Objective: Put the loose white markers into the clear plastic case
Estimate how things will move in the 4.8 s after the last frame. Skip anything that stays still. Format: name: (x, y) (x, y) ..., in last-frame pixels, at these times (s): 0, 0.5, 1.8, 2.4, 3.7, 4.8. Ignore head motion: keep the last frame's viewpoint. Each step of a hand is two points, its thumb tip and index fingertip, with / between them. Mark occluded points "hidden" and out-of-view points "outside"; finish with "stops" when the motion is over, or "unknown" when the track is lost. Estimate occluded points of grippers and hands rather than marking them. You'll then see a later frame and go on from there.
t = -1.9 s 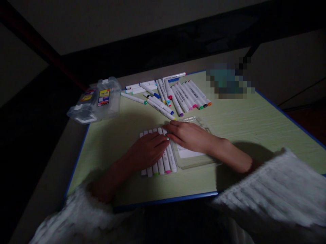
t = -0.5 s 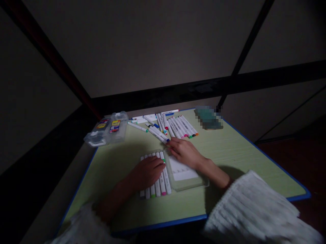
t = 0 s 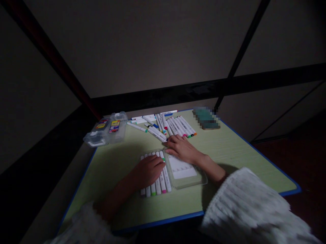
white marker with yellow ends: (157, 136) (158, 137) (167, 141) (170, 150) (166, 165) (166, 168)
left hand: (162, 168)/(164, 169) (163, 168)/(164, 168) (157, 167)/(162, 166) (165, 181)/(171, 176) (173, 194)/(172, 180) (165, 174)/(170, 170)
right hand: (166, 151)/(165, 146) (166, 152)/(165, 147) (180, 127)/(179, 124) (178, 129)/(178, 128) (167, 147)/(165, 145) (165, 149)/(163, 148)

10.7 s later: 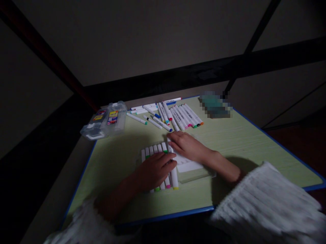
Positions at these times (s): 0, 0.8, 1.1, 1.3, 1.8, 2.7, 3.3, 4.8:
white marker with yellow ends: (173, 165) (174, 165) (175, 164) (175, 164) (175, 164) (174, 166) (170, 129) (194, 113)
left hand: (167, 168)/(175, 165) (164, 165)/(176, 162) (165, 165)/(177, 161) (166, 165)/(177, 160) (166, 165)/(178, 160) (168, 166)/(178, 162) (157, 153)/(163, 144) (164, 160)/(166, 160)
right hand: (169, 143)/(169, 142) (170, 143)/(169, 143) (170, 142)/(168, 142) (171, 142)/(169, 142) (171, 141)/(166, 140) (171, 147)/(161, 144) (182, 126)/(178, 125) (198, 120)/(202, 119)

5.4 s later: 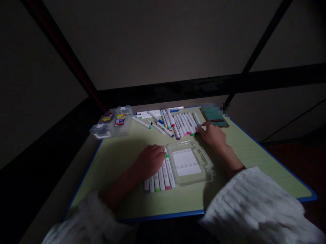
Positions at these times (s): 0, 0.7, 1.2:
left hand: (161, 158)/(164, 156) (146, 133)/(143, 127) (148, 132)/(149, 127)
right hand: (198, 128)/(202, 126) (195, 128)/(197, 124) (192, 130)/(192, 126)

